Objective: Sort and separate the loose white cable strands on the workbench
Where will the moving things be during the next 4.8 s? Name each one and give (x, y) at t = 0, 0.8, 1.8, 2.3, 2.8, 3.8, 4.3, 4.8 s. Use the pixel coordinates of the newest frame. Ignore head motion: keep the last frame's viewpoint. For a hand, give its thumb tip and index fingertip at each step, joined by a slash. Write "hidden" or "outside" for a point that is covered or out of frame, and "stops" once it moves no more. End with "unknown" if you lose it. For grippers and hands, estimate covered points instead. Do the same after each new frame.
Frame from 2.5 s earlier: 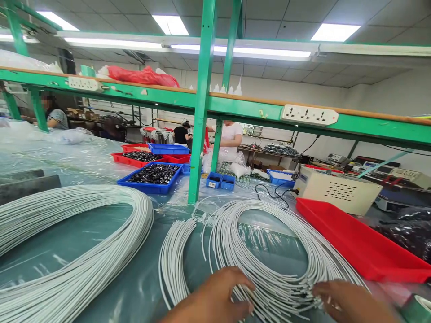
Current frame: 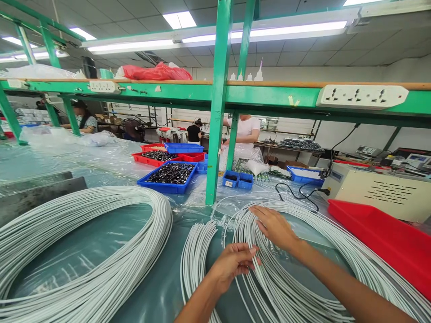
small bunch of white cable strands: (252, 257) (248, 256) (251, 246) (250, 249) (228, 244) (260, 270) (265, 277) (246, 265)
left hand: (258, 248)/(260, 253) (250, 245)/(255, 243) (250, 249)/(262, 237) (250, 249)/(260, 252) (233, 241)/(232, 251) (259, 268)/(276, 261) (263, 279)/(278, 273) (250, 269)/(247, 273)
right hand: (259, 220)/(249, 211) (280, 293)/(267, 286) (235, 258)/(226, 266) (229, 259)/(214, 255) (268, 266)/(274, 276) (265, 271)/(263, 274) (241, 255)/(237, 260) (289, 283)/(281, 283)

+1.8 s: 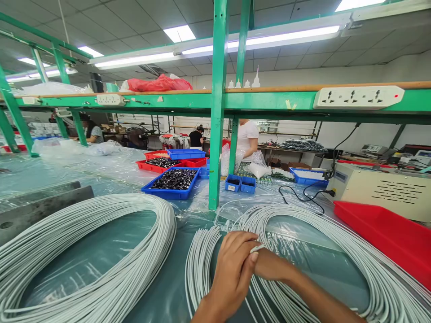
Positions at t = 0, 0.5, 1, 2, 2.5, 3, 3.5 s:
small bunch of white cable strands: (255, 250) (254, 253) (232, 249) (265, 275) (271, 282) (250, 269) (247, 267)
left hand: (254, 254)/(265, 241) (254, 253)/(264, 256) (237, 245)/(236, 256) (264, 272)/(280, 266) (268, 284)/(284, 277) (254, 274)/(252, 278) (248, 263)/(251, 272)
right hand: (240, 263)/(231, 271) (234, 265)/(219, 260) (274, 271)/(280, 281) (270, 276)/(269, 279) (246, 259)/(241, 264) (297, 289)/(288, 289) (278, 275)/(274, 277)

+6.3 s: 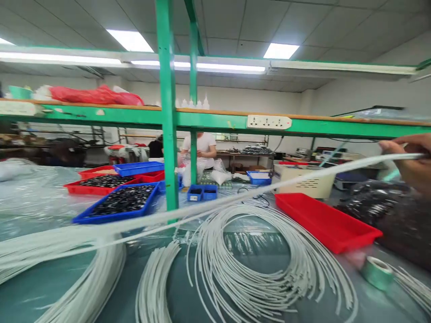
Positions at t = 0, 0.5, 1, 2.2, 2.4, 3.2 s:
small bunch of white cable strands: (202, 208) (185, 238) outside outside outside (121, 320)

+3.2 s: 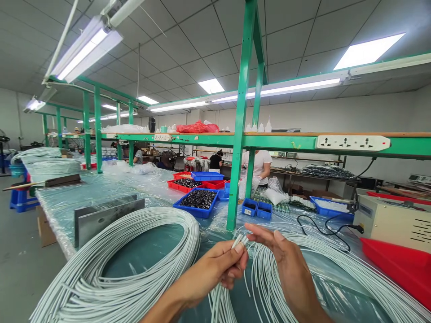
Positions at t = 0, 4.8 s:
long curved bundle of white cables: (226, 310) outside
left hand: (245, 242)/(242, 267) outside
right hand: (276, 230)/(251, 229) outside

